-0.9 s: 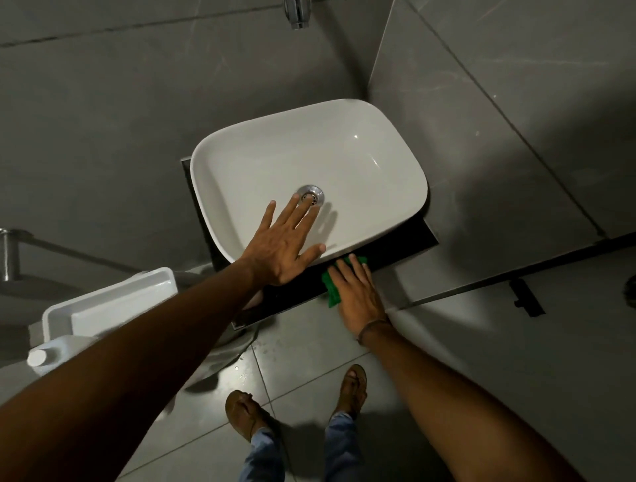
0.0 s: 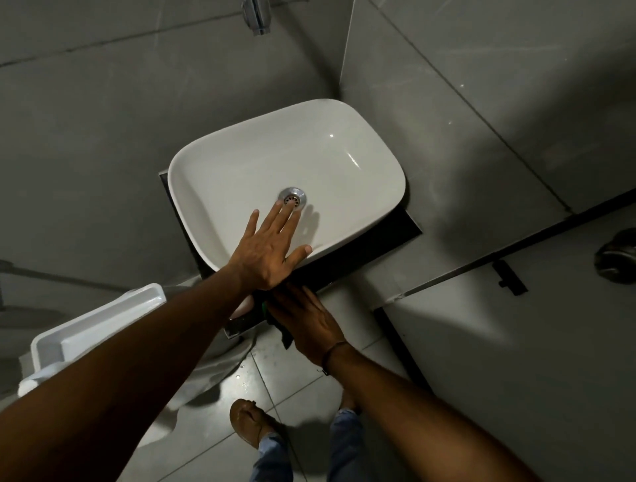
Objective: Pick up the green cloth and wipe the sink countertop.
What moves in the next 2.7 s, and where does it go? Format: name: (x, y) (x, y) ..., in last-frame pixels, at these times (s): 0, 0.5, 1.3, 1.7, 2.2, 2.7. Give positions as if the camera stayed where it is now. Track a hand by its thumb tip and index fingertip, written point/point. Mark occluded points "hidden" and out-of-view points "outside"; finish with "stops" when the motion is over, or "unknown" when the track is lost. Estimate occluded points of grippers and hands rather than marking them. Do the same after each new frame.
green cloth: (279, 320) (344, 281) (396, 255) (331, 342) (156, 378) (137, 341)
left hand: (307, 244)/(295, 205) (312, 244)/(290, 210) (331, 253)/(306, 215) (290, 410)/(266, 374) (135, 424)/(117, 393) (137, 418)/(122, 393)
right hand: (295, 331)/(266, 299) (360, 299)/(335, 271) (409, 279)/(387, 244) (350, 375)/(316, 340) (177, 389)/(138, 369) (154, 362)/(120, 334)

